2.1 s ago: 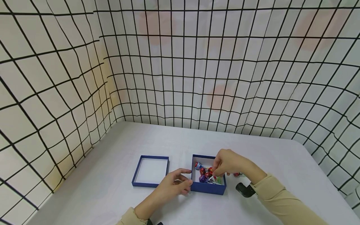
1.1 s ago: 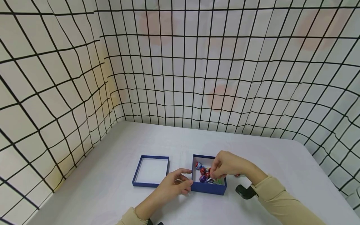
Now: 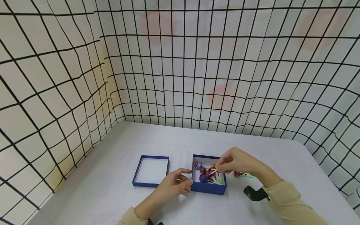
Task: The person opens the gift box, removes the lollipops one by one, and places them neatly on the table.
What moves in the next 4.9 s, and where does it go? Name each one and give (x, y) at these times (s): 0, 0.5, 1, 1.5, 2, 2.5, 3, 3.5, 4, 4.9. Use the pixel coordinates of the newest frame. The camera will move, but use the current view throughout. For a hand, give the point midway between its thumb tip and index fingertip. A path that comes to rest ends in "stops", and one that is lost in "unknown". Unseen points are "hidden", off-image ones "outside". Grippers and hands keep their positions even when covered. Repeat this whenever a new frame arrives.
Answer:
purple lollipop with white stick: (205, 177) (212, 174) (224, 172) (234, 175) (240, 176) (241, 179) (242, 182) (242, 183) (243, 183) (240, 181)
right hand: (219, 168) (229, 166) (241, 166) (251, 169) (256, 172) (258, 175) (259, 179) (259, 182) (259, 182) (255, 181)

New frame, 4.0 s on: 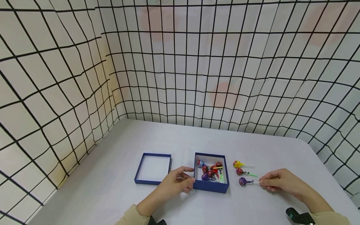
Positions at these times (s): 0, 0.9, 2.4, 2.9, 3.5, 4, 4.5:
right hand: (261, 181) (258, 180) (253, 168) (241, 160) (226, 158) (221, 163) (221, 168)

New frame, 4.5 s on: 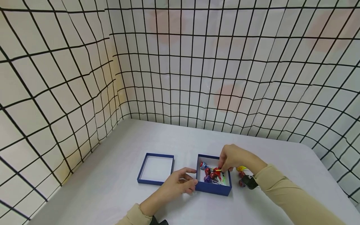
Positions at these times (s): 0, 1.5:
right hand: (224, 170) (230, 166)

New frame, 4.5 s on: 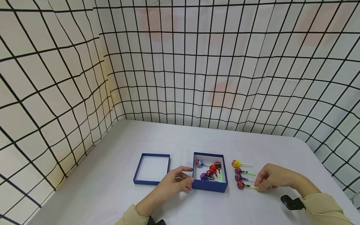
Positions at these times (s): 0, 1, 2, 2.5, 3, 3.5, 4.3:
right hand: (258, 187) (258, 187) (259, 185) (254, 173) (241, 163) (228, 165) (215, 173)

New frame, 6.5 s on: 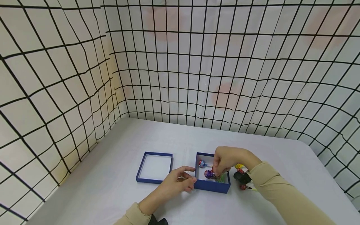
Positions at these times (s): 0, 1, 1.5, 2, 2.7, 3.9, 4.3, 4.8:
purple and pink lollipop with white stick: (210, 174) (227, 171) (239, 176) (245, 187) (248, 194) stops
right hand: (218, 174) (237, 171) (249, 178) (256, 187) (257, 194) (255, 196) (255, 196) (255, 190)

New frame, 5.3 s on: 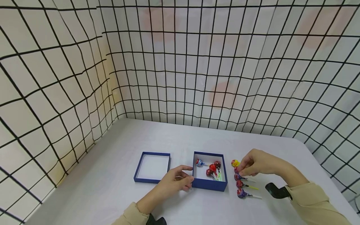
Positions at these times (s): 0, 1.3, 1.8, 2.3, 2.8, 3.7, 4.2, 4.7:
dark red lollipop with white stick: (210, 173) (210, 173) (210, 173) (210, 173) (208, 171) (206, 172) (207, 169) (210, 163)
right hand: (241, 173) (214, 164) (211, 165) (215, 172) (214, 176) (215, 173) (216, 171) (219, 166)

